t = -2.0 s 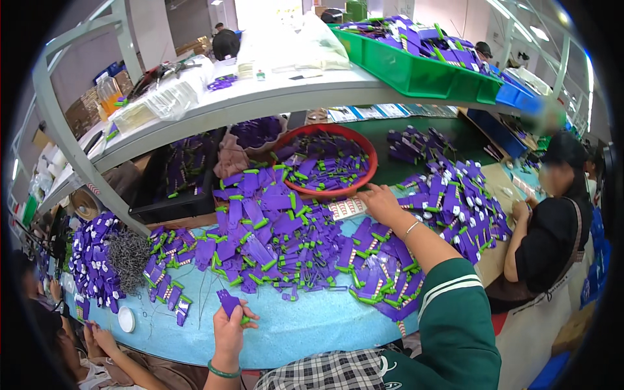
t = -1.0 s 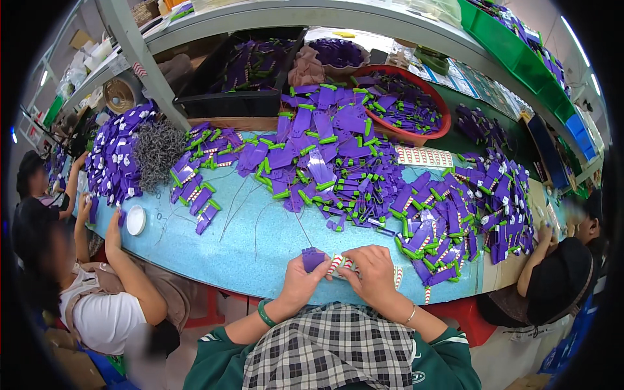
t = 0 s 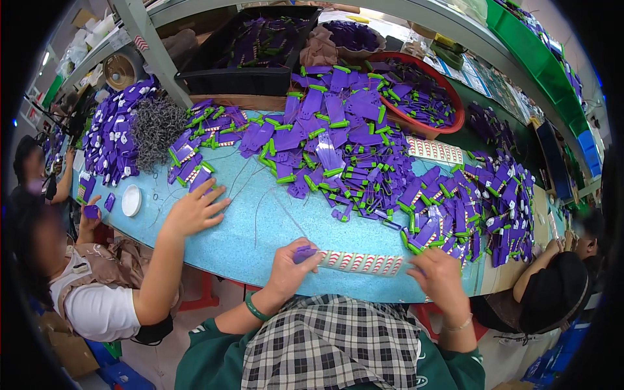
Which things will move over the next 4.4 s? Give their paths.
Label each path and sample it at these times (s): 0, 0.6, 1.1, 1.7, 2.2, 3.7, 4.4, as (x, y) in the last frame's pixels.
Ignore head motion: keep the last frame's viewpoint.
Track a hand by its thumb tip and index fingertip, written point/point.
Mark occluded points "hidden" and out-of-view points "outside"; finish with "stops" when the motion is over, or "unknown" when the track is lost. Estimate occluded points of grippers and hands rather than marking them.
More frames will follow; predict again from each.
purple plastic toy body with green end: (304, 254) (314, 256) (327, 253) (342, 242) (342, 243) (337, 263) (351, 276)
sheet of red-patterned stickers: (363, 263) (365, 271) (367, 277) stops
red and white striped sticker: hidden hidden (347, 253) (354, 249) (353, 251) (350, 257) (359, 263)
left hand: (320, 256)/(319, 255) (330, 257)/(332, 260) (338, 261)/(339, 258) (342, 249)/(350, 234) (342, 255)/(351, 235) (340, 262)/(339, 256) (339, 279)/(343, 279)
right hand: (408, 273)/(414, 266) (339, 266)/(343, 262) (352, 251)/(352, 240) (353, 256)/(356, 255) (352, 258)/(356, 255) (366, 243)/(355, 235) (351, 276)/(350, 292)

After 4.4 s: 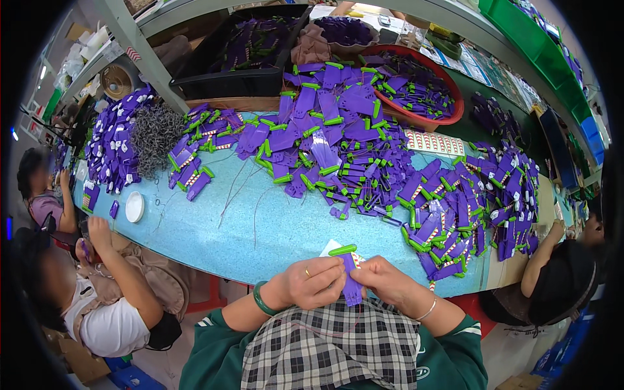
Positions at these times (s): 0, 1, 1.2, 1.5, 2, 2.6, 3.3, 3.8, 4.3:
purple plastic toy body with green end: (349, 275) (342, 243) (349, 228) (366, 217) (368, 238) (345, 257) stops
narrow purple insert with green tip: hidden hidden hidden (348, 228) (344, 232) (355, 256) hidden hidden hidden
red and white striped sticker: (357, 261) (352, 237) (360, 223) hidden hidden hidden hidden hidden hidden
left hand: (337, 278)/(340, 278) (343, 239)/(344, 234) (342, 230)/(344, 224) (353, 232)/(356, 219) (340, 233)/(343, 220) (353, 261)/(355, 248) (352, 263)/(351, 263) stops
right hand: (349, 274)/(349, 291) (357, 248)/(349, 230) (358, 237)/(351, 225) (368, 230)/(364, 223) (374, 247)/(372, 231) (364, 268)/(358, 253) (356, 247)/(364, 252) (357, 251)/(364, 252) (357, 256)/(357, 236)

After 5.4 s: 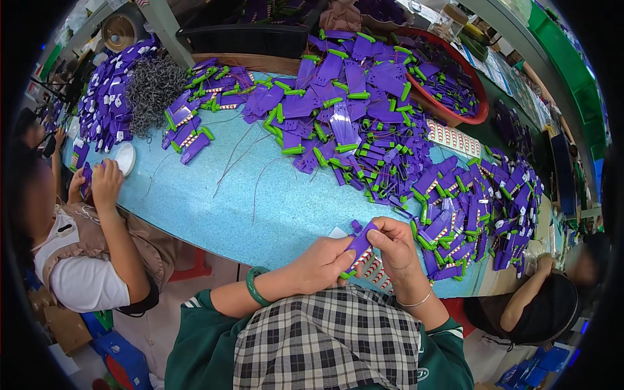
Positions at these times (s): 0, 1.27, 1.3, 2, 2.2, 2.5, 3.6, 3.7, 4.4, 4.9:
purple plastic toy body with green end: (359, 248) (362, 247) (363, 246) (361, 254) (360, 256) (358, 256) (360, 257) (352, 260) (314, 223) (345, 240)
small purple plastic clip: (356, 225) (356, 225) (356, 225) (356, 225) (356, 225) (356, 225) (356, 225) (356, 225) (364, 225) (360, 249)
red and white striped sticker: (363, 258) hidden hidden (368, 264) (367, 264) (367, 264) (368, 265) (360, 268) (323, 226) hidden
left hand: (358, 250)/(366, 259) (359, 245)/(361, 256) (360, 245)/(365, 255) (356, 263)/(369, 264) (354, 265)/(371, 265) (355, 256)/(366, 263) (357, 271)/(371, 269) (354, 258)/(367, 265) (318, 218)/(328, 210) (349, 244)/(359, 235)
right hand: (371, 232)/(367, 239) (371, 236)/(368, 241) (373, 234)/(369, 240) (370, 235)/(366, 240) (368, 238)/(364, 244) (365, 243)/(361, 244) (370, 240)/(365, 244) (360, 246)/(356, 247) (361, 229)/(365, 223) (366, 252)/(368, 244)

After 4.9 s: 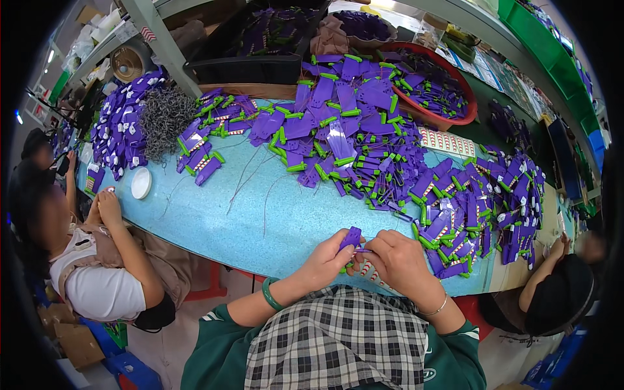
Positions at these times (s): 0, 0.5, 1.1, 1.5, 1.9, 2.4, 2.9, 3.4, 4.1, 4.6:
purple plastic toy body with green end: (349, 246) (353, 251) (353, 249) (353, 254) (350, 251) (347, 249) (345, 249) (348, 254) (391, 243) (420, 234)
small purple plastic clip: (362, 251) (369, 250) (375, 244) (369, 239) (368, 241) (364, 241) hidden hidden hidden hidden
left hand: (353, 248)/(362, 241) (360, 257)/(371, 249) (358, 254)/(368, 250) (355, 260)/(369, 255) (354, 259)/(369, 258) (352, 259)/(361, 256) (356, 260)/(365, 252) (357, 261)/(359, 253) (305, 153)/(300, 140) (287, 128)/(279, 123)
right hand: (369, 254)/(370, 247) (378, 251)/(383, 247) (380, 242)/(383, 237) (372, 239)/(372, 236) (372, 241)/(373, 238) (368, 243)/(369, 239) (368, 249)/(371, 245) (362, 247)/(370, 244) (467, 199)/(470, 191) (352, 255)/(357, 247)

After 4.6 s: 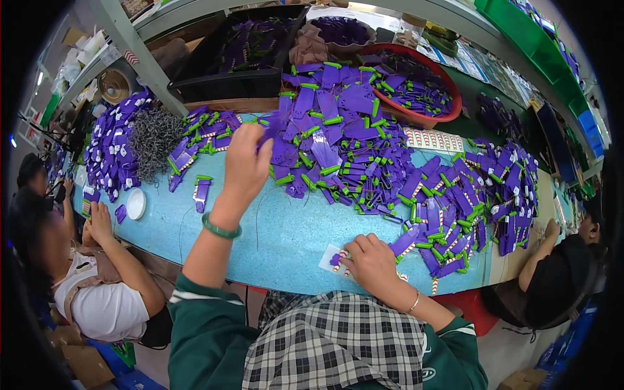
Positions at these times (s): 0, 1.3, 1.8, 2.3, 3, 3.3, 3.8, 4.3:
sheet of red-patterned stickers: (359, 268) (374, 281) (353, 283) stops
purple plastic toy body with green end: (270, 130) (326, 239) (336, 245) (335, 235) (339, 236) (341, 239) (342, 248) (347, 262)
red and white striped sticker: hidden (355, 255) (353, 244) (354, 239) (354, 243) (356, 243) (355, 248) (354, 271)
left hand: (270, 142)/(263, 138) (337, 245)/(336, 237) (348, 250)/(347, 246) (336, 243)/(343, 224) (341, 249)/(349, 227) (352, 254)/(355, 238) (340, 246)/(356, 244) (347, 255)/(353, 262)
right hand: (346, 261)/(350, 253) (358, 244)/(360, 238) (360, 242)/(361, 234) (351, 247)/(356, 247) (350, 249)/(357, 248) (352, 248)/(360, 252) (341, 260)/(353, 231) (361, 247)/(342, 234)

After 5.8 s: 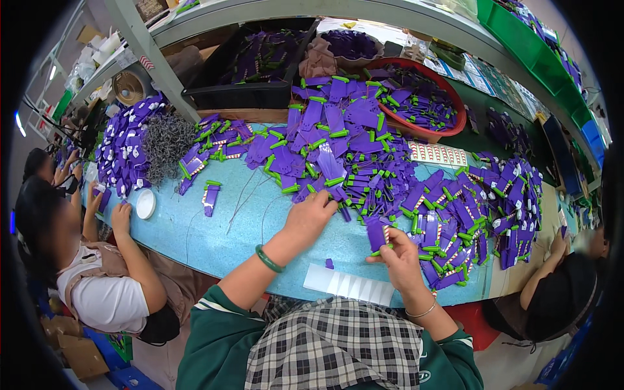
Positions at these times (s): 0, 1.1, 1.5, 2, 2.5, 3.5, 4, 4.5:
purple plastic toy body with green end: (377, 236) (357, 253) (337, 262) (329, 261) (258, 222) (346, 262) stops
narrow purple insert with green tip: hidden (334, 246) (350, 268) hidden hidden hidden hidden hidden
small purple plastic clip: (330, 263) (330, 263) hidden hidden hidden (354, 255) (353, 256) hidden
red and white striped sticker: (386, 235) (362, 249) (357, 263) (316, 246) (268, 224) hidden hidden hidden
left hand: (327, 214)/(331, 207) (330, 249)/(330, 240) (345, 266)/(345, 260) (333, 267)/(331, 263) (256, 213)/(264, 207) (353, 268)/(349, 261) (353, 270)/(349, 265) (360, 269)/(358, 270)
right hand: (377, 249)/(375, 232) (362, 261)/(358, 244) (354, 275)/(350, 257) (345, 263)/(353, 258) (344, 269)/(342, 264) (355, 260)/(364, 260) stops

